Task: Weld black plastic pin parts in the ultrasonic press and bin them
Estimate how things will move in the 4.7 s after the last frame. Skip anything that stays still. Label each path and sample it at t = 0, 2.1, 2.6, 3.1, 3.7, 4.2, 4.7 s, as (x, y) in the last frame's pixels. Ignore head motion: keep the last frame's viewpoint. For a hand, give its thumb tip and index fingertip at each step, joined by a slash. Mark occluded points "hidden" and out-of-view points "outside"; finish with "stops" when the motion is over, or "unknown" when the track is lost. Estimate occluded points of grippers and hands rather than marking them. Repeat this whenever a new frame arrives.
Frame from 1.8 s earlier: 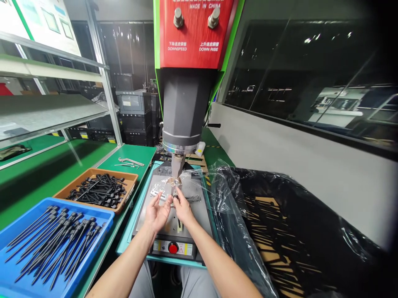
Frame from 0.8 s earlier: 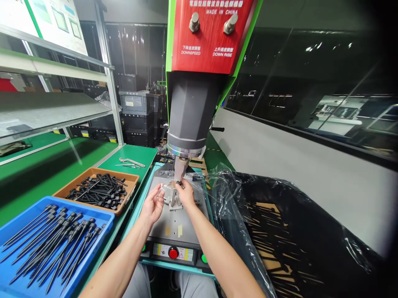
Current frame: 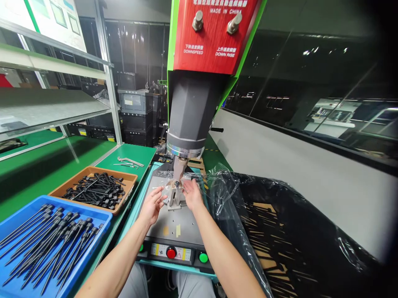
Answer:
left hand: (162, 194)/(162, 188) (151, 190)/(149, 184) (146, 202)/(138, 195) (152, 215)/(149, 205) (163, 202)/(168, 196) (164, 205)/(164, 196) unknown
right hand: (190, 180)/(185, 181) (187, 187)/(189, 190) (191, 202)/(188, 205) (203, 230)/(203, 232) (209, 240)/(206, 240) (212, 242)/(210, 242) (206, 258)/(215, 248)

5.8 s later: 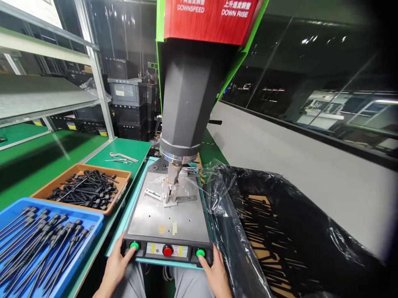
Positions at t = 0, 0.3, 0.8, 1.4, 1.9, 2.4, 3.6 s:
black plastic pin: (170, 190) (170, 190) (170, 190) (170, 190) (171, 183) (172, 210) (160, 224)
left hand: (133, 245)/(128, 231) (134, 239)/(126, 226) (174, 211)/(159, 192) (163, 203)/(160, 186) (163, 196)/(160, 179) (160, 205)/(157, 190) (163, 241)/(166, 239)
right hand: (203, 254)/(212, 243) (203, 254)/(211, 243) (208, 250)/(212, 243) (173, 208)/(168, 198) (172, 180)/(171, 178) (175, 207)/(174, 201) (160, 232)/(162, 216)

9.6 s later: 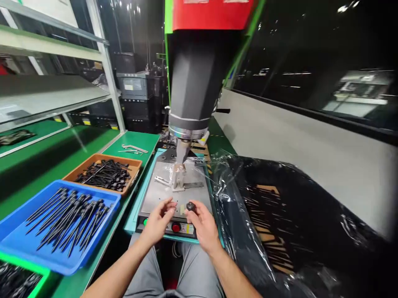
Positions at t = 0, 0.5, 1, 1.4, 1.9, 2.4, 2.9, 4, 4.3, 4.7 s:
black plastic pin: (190, 208) (195, 199) (185, 192) (184, 176) (182, 168) (180, 171) stops
clear plastic film: (177, 175) (177, 175) (177, 170) stops
left hand: (174, 209)/(173, 199) (175, 186)/(170, 173) (170, 178)/(173, 173) (178, 179)/(176, 170) (178, 176)/(177, 167) (175, 174)/(174, 165) (176, 172)/(174, 164) (177, 175)/(174, 166) (176, 176)/(172, 166) (168, 174)/(164, 166)
right hand: (190, 210)/(189, 202) (191, 202)/(194, 197) (180, 187)/(179, 183) (183, 178)/(182, 171) (179, 167)/(180, 163) (180, 166)/(179, 164) (183, 168)/(185, 159) (188, 167)/(191, 164) (193, 168)/(193, 169) (190, 171)/(191, 170)

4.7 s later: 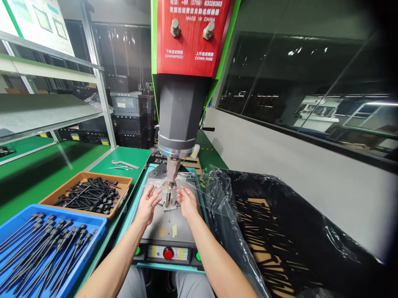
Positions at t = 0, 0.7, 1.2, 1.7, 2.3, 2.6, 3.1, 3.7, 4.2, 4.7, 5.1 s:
left hand: (158, 192)/(154, 184) (158, 200)/(156, 191) (161, 201)/(158, 192) (161, 205)/(152, 192) (138, 244)/(130, 231) (135, 245)/(130, 231) (137, 247)/(130, 230) (137, 247)/(130, 230) (162, 225)/(156, 209) (163, 208)/(160, 195) (163, 205)/(158, 189)
right hand: (181, 188)/(182, 187) (182, 193)/(183, 193) (183, 195)/(184, 195) (186, 196)/(183, 199) (202, 250)/(212, 238) (203, 254)/(212, 241) (203, 255)/(212, 241) (203, 255)/(212, 241) (204, 254)/(210, 240) (182, 236)/(179, 230) (170, 199)/(175, 187)

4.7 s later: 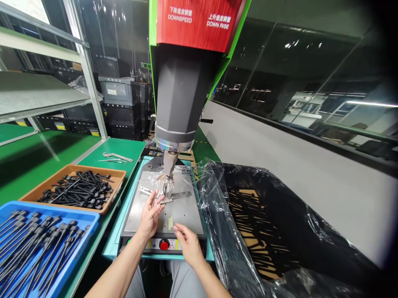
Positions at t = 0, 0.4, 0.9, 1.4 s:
black plastic pin: (166, 186) (166, 186) (166, 182) (165, 206)
right hand: (178, 230)/(175, 223) (166, 193)/(171, 181) (166, 179)/(167, 175) (169, 199)/(170, 194)

